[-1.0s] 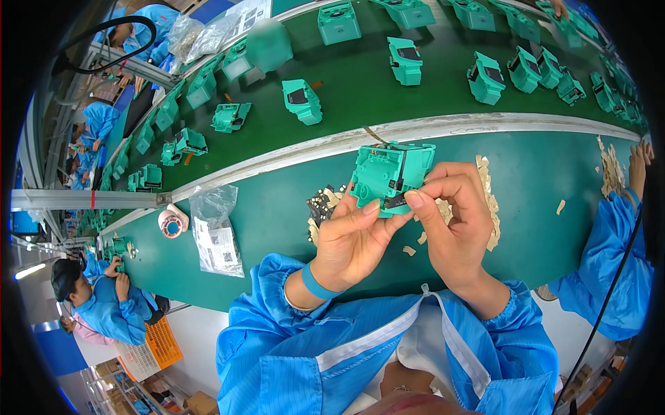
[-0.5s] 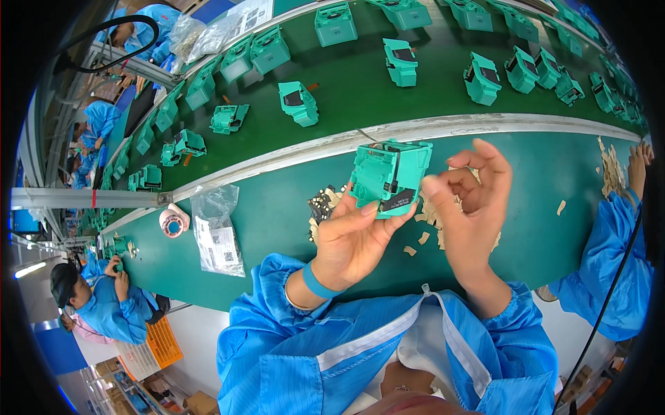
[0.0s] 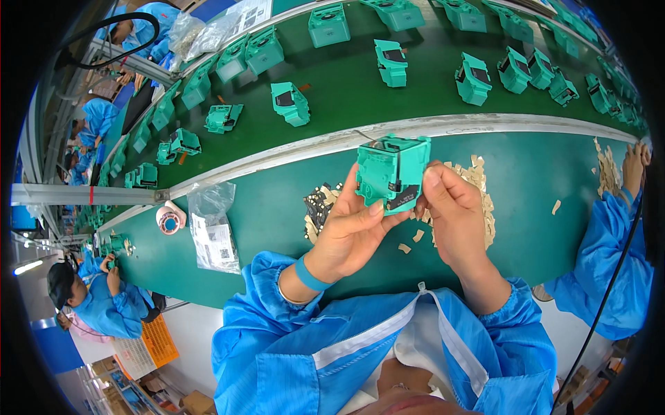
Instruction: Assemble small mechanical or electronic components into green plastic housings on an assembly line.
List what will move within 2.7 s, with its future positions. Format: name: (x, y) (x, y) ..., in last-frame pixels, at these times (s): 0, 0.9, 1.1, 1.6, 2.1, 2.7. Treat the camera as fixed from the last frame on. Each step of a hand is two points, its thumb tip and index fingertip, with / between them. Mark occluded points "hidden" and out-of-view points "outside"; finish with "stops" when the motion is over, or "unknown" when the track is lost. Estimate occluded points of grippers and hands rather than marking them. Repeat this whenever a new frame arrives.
green plastic housing: (393, 173) (277, 115) (284, 72) (284, 72) (284, 72) (277, 108)
small black flat component: hidden hidden hidden (363, 186) (404, 207) (400, 218)
left hand: (380, 205)/(377, 154) (345, 142)/(329, 113) (341, 196)/(338, 177) (354, 187)/(355, 183) (328, 151)/(327, 130) (290, 122)/(263, 120)
right hand: (422, 176)/(417, 188) (457, 170)/(447, 165) (446, 178)/(438, 173) (437, 184)/(429, 180) (408, 220)/(403, 203) (411, 230)/(399, 208)

